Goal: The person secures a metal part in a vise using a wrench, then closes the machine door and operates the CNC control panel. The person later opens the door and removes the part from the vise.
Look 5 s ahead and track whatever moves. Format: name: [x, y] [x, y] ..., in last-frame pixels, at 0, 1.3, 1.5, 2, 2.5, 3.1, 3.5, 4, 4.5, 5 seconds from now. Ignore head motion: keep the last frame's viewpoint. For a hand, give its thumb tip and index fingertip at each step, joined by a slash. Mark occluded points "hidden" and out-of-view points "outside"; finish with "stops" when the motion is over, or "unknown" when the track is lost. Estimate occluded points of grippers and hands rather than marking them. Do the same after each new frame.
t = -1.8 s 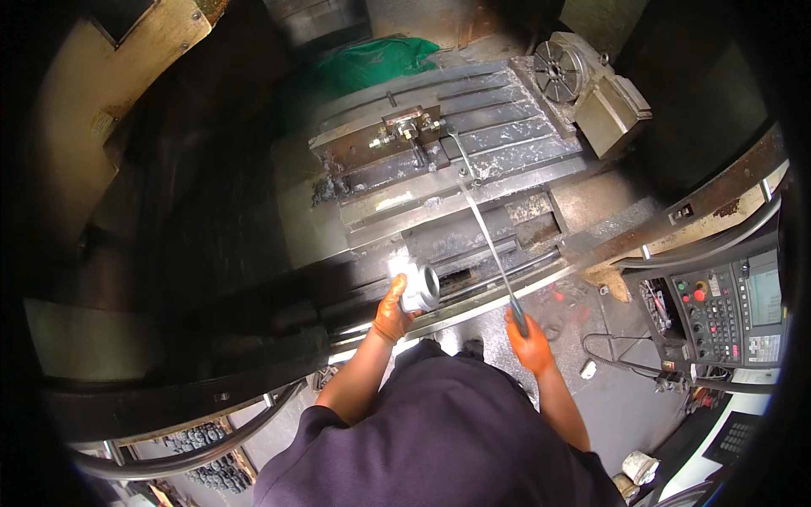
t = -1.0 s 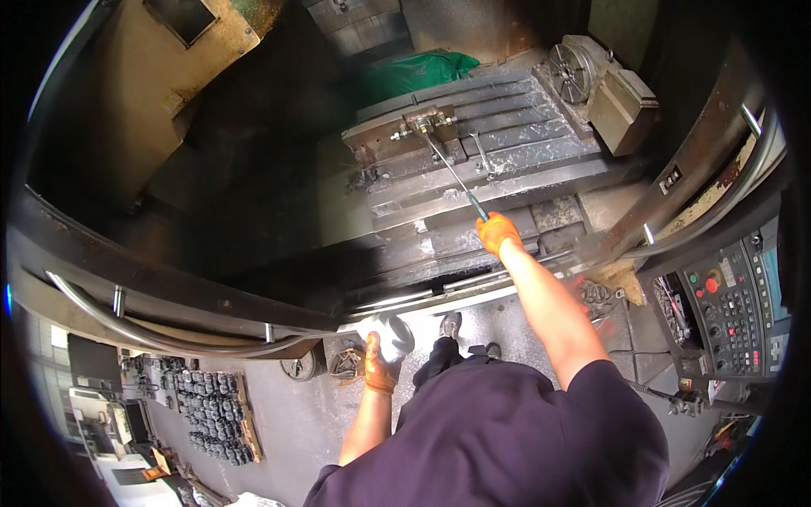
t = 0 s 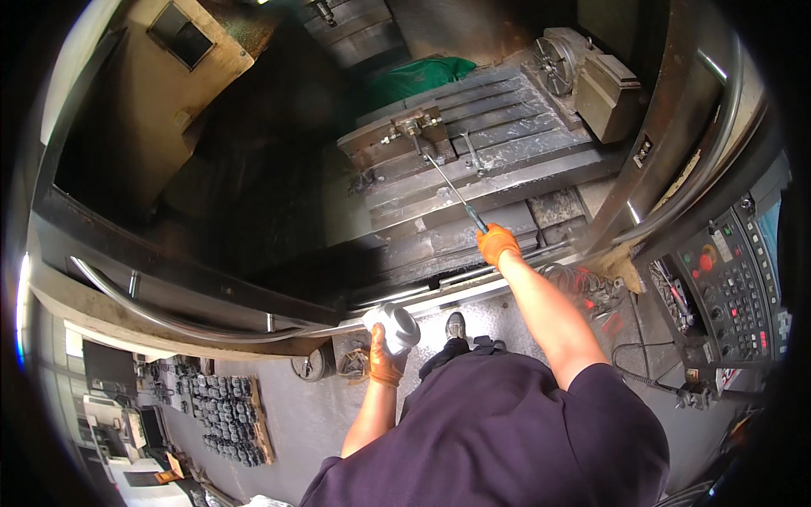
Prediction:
silver metal pipe fitting: [394, 327] [407, 219] [404, 200] [434, 186] [444, 166] [421, 146] [421, 144] [418, 138] stops
left hand: [377, 325]/[387, 312] [381, 211]/[409, 205] [386, 201]/[412, 188] [415, 173]/[438, 176] [426, 172]/[437, 172] [412, 152]/[419, 150] [413, 146]/[414, 142] [415, 143]/[405, 139] [424, 140]/[422, 123] [423, 140]/[422, 125]
right hand: [479, 232]/[485, 236] [614, 217]/[622, 216] [469, 233]/[471, 217] [453, 192]/[452, 198] [449, 167]/[453, 172] [429, 146]/[433, 151] [435, 148]/[435, 149] [431, 138]/[433, 142] [473, 157]/[476, 156] [483, 178]/[476, 174]

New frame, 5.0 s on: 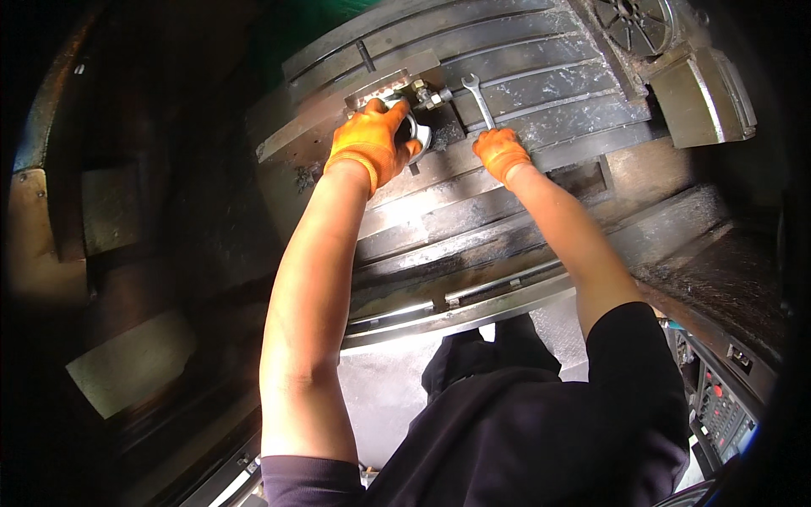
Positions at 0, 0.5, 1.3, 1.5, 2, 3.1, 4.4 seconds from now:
dark hex clamping nut: [470, 164] [453, 180] [426, 174] [420, 174] stops
right hand: [498, 158]/[486, 149] [452, 178]/[450, 171] [418, 172]/[426, 171] [427, 166]/[420, 177] [428, 167]/[417, 176] [431, 164]/[417, 172] [421, 166]/[412, 174]

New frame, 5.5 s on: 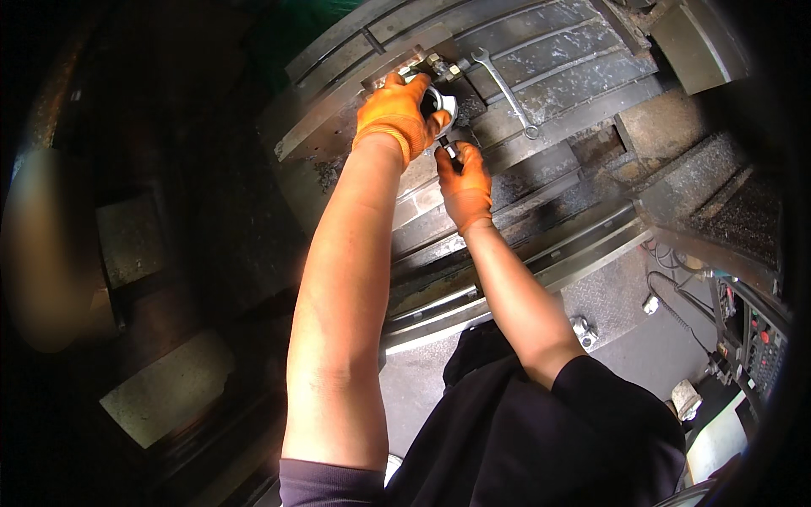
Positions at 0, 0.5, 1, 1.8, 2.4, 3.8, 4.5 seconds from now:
steel combination wrench: [508, 93] [508, 93] [508, 93] [508, 93] [508, 93] [524, 92] [530, 130]
right hand: [438, 150]/[451, 146] [455, 144]/[438, 158] [449, 146]/[441, 153] [451, 175]/[444, 161] [440, 162]/[437, 152] [551, 119]/[541, 118] [549, 157]/[533, 151]

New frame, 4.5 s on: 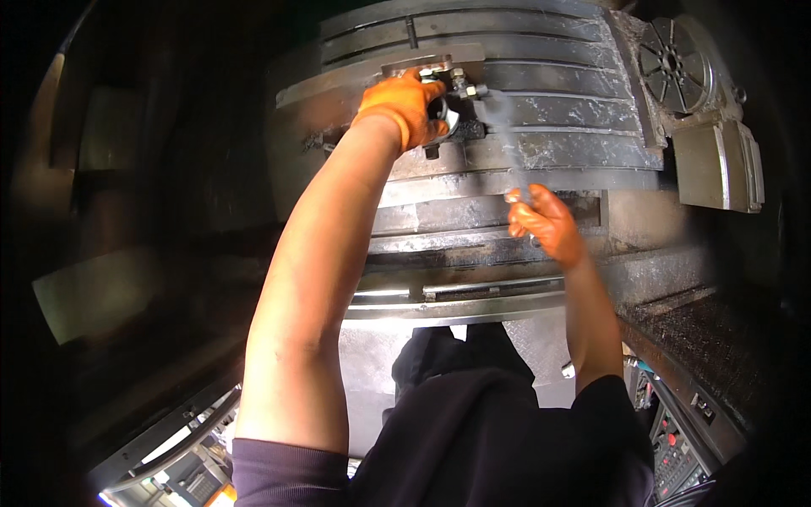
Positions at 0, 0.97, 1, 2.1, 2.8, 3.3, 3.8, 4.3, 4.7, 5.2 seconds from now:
steel combination wrench: [514, 171] hidden hidden [486, 147] [477, 151] [476, 157] [503, 166] [486, 113] [487, 140] [487, 140]
silver vise side bolt: hidden [363, 108] [363, 108] [363, 108] [363, 108] [363, 108] [363, 108] [363, 108] [363, 108] [381, 107]
left hand: [434, 120]/[434, 93] [440, 117]/[438, 96] [439, 116]/[438, 95] [440, 119]/[440, 97] [438, 116]/[438, 98] [438, 128]/[438, 93] [437, 120]/[438, 92] [438, 127]/[438, 93] [446, 120]/[444, 80] [371, 102]/[384, 114]
right hand: [522, 202]/[510, 191] [491, 165]/[485, 151] [482, 162]/[478, 148] [509, 160]/[522, 152] [503, 157]/[518, 152] [495, 167]/[506, 160] [521, 172]/[525, 161] [487, 127]/[489, 110] [451, 105]/[475, 71] [452, 100]/[481, 70]

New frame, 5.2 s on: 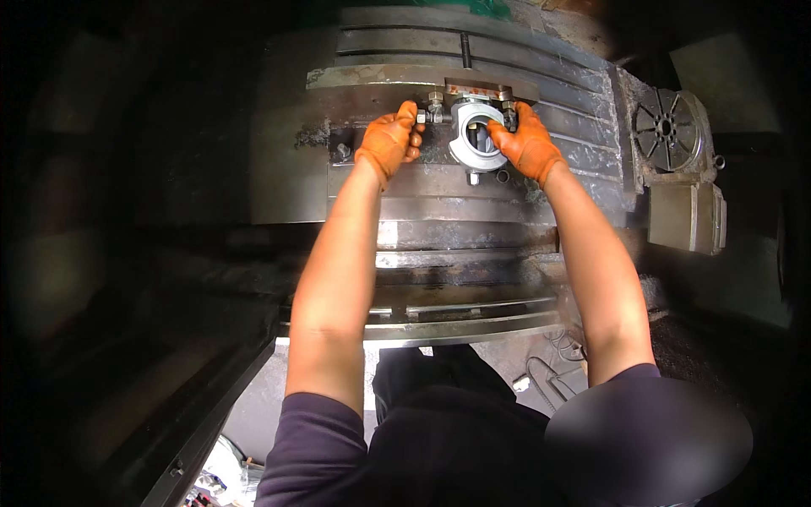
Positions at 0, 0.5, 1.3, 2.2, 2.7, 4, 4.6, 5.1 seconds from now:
silver metal pipe fitting: [480, 137] [480, 136] [480, 136] [482, 136] [484, 136] [493, 149] stops
steel combination wrench: [502, 169] [502, 169] [502, 169] [502, 169] [502, 169] [540, 329] [599, 380] hidden
silver vise side bolt: [422, 118] [422, 118] [425, 118] [437, 120] [437, 119] [510, 121] stops
left hand: [415, 110]/[421, 126] [419, 109]/[423, 116] [410, 99]/[417, 116] [432, 107]/[436, 131] [428, 103]/[431, 128] [374, 300]/[366, 307] [348, 295]/[341, 290] [337, 338]/[329, 331]
right hand: [493, 129]/[519, 107] [496, 127]/[520, 107] [494, 128]/[520, 108] [494, 130]/[520, 109] [491, 131]/[517, 110] [513, 372]/[513, 360] [609, 383]/[607, 375] [621, 391]/[620, 383]

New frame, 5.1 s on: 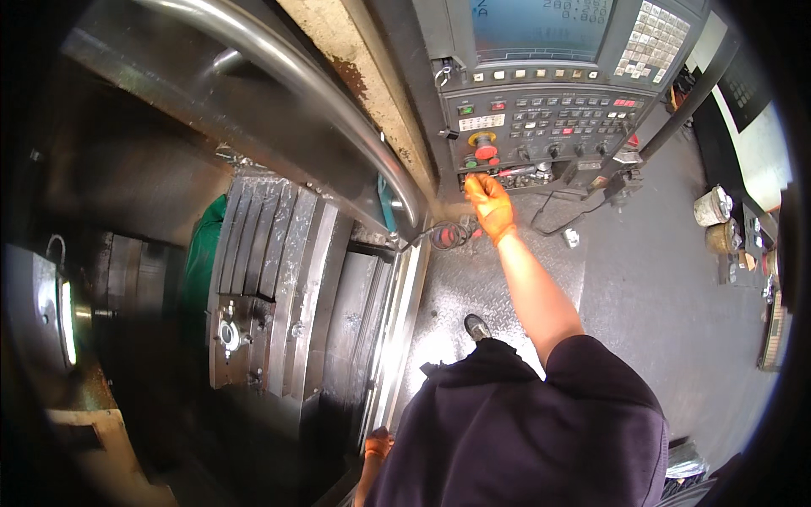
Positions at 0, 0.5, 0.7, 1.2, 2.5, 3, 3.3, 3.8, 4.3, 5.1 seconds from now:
sliding machine door with steel handle: [279, 120] [279, 120] [279, 120] [364, 57] [241, 274] [248, 295] [246, 297] [227, 331] [229, 394] [297, 368]
left hand: [391, 429]/[389, 431] [365, 466]/[368, 466] [343, 506]/[344, 503] outside [352, 480]/[350, 482] [356, 485]/[355, 485] [362, 485]/[359, 487] [356, 486]/[353, 492] [341, 494]/[344, 489] [301, 480]/[299, 460]
right hand: [470, 181]/[465, 179] [484, 163]/[474, 164] [418, 179]/[418, 149] [406, 110]/[408, 101] [337, 407]/[349, 412] [337, 413]/[336, 414] [342, 426]/[338, 424] [341, 444]/[342, 442] [319, 474]/[316, 463] [566, 448]/[570, 444]

